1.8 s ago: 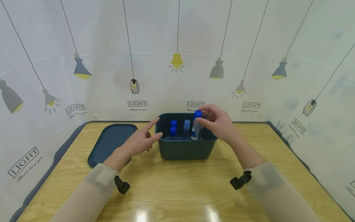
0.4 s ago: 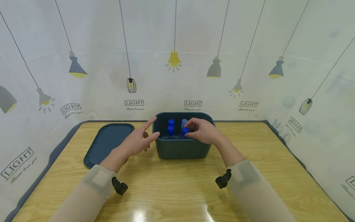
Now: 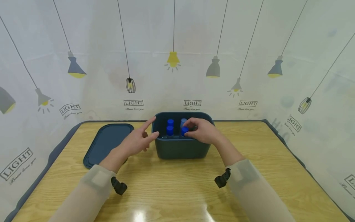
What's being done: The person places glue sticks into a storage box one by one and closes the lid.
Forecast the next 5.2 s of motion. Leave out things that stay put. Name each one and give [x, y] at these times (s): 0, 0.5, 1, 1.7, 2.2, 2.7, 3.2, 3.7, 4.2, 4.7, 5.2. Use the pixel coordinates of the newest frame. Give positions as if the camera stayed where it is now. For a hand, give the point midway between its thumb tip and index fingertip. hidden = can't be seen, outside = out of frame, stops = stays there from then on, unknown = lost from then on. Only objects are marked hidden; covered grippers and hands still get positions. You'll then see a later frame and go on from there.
left hand: [160, 125] [159, 125] [159, 125] [160, 124] [159, 124] [150, 126] [119, 140] [94, 150] [94, 154] [92, 153] [90, 152]
right hand: [185, 130] [184, 130] [185, 125] [208, 120] [210, 125] stops

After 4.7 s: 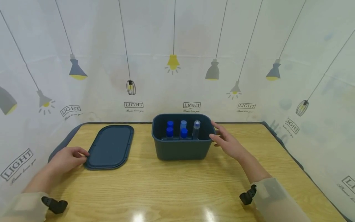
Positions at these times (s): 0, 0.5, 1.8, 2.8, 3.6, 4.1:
dark blue box lid: [110, 147] [110, 148] [116, 140] [142, 109] [173, 101] [181, 103]
left hand: [92, 155] [90, 153] [98, 133] [122, 103] [154, 94] [161, 97]
right hand: [210, 127] [210, 127] [211, 127] [211, 127] [211, 126] [213, 106]

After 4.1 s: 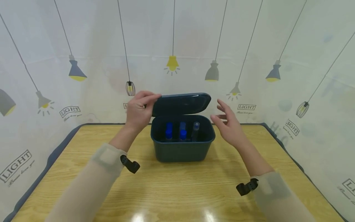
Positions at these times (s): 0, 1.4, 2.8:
dark blue box lid: [180, 105] [182, 123] [182, 128]
left hand: [160, 98] [164, 132] [163, 128]
right hand: [213, 108] [207, 129] [204, 129]

